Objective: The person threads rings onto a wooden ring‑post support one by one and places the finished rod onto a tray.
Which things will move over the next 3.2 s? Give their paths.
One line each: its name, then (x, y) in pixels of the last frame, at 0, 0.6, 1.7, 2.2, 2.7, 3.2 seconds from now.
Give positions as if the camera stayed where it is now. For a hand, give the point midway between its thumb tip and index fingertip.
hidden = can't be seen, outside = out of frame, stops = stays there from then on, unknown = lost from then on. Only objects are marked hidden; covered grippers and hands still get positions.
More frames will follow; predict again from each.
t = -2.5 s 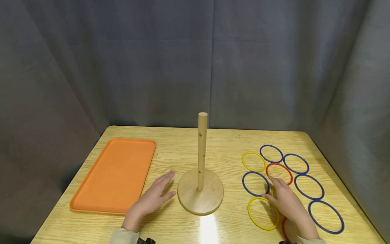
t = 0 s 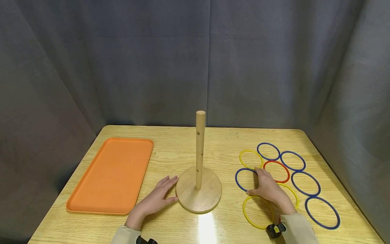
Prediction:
blue plastic ring: (249, 180) (248, 180) (246, 183) (245, 182) (239, 163) (236, 138)
right hand: (248, 177) (247, 176) (252, 173) (252, 172) (248, 155) (248, 134)

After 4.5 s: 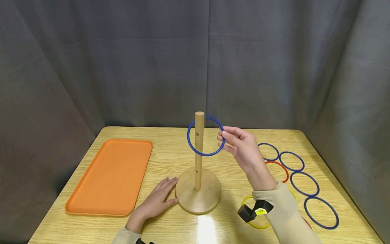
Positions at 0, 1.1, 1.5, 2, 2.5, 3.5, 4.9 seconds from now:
blue plastic ring: (206, 136) (203, 175) (200, 183) (199, 186) stops
right hand: (221, 131) (214, 164) (209, 171) (207, 173) (210, 174) (243, 180) (249, 193)

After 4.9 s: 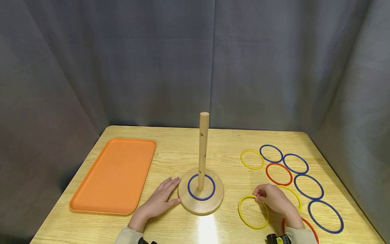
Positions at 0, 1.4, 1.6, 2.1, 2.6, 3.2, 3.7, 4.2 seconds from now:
yellow plastic ring: (254, 212) (241, 156) (239, 145) (217, 127) (209, 128) (207, 145) (202, 164) (201, 179)
right hand: (252, 195) (251, 149) (248, 139) (232, 123) (225, 124) (220, 139) (214, 153) (210, 166)

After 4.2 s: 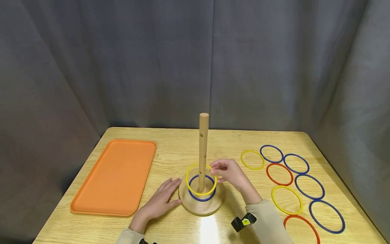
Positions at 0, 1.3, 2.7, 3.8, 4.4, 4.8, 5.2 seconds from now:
yellow plastic ring: (202, 180) (205, 187) stops
yellow plastic ring: (253, 160) (253, 160) (253, 160) (252, 161) (250, 161) (244, 161) (241, 162)
right hand: (211, 167) (212, 175) (231, 167) (253, 153) (252, 155) (249, 155) (248, 161)

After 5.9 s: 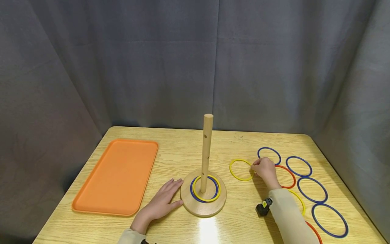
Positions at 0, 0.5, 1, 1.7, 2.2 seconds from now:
yellow plastic ring: (242, 169) (242, 170) (241, 168) (236, 149) (238, 124)
right hand: (250, 165) (250, 165) (249, 161) (246, 143) (251, 124)

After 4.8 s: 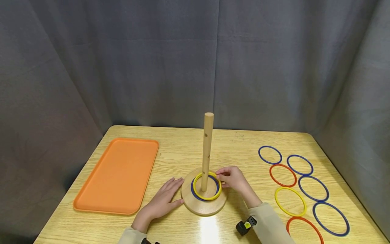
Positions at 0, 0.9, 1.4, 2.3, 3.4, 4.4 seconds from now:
blue plastic ring: (270, 155) (270, 155) (270, 155) (270, 156) (252, 161) (244, 153)
right hand: (216, 173) (227, 160) (252, 143) (272, 148) (257, 156) (252, 147)

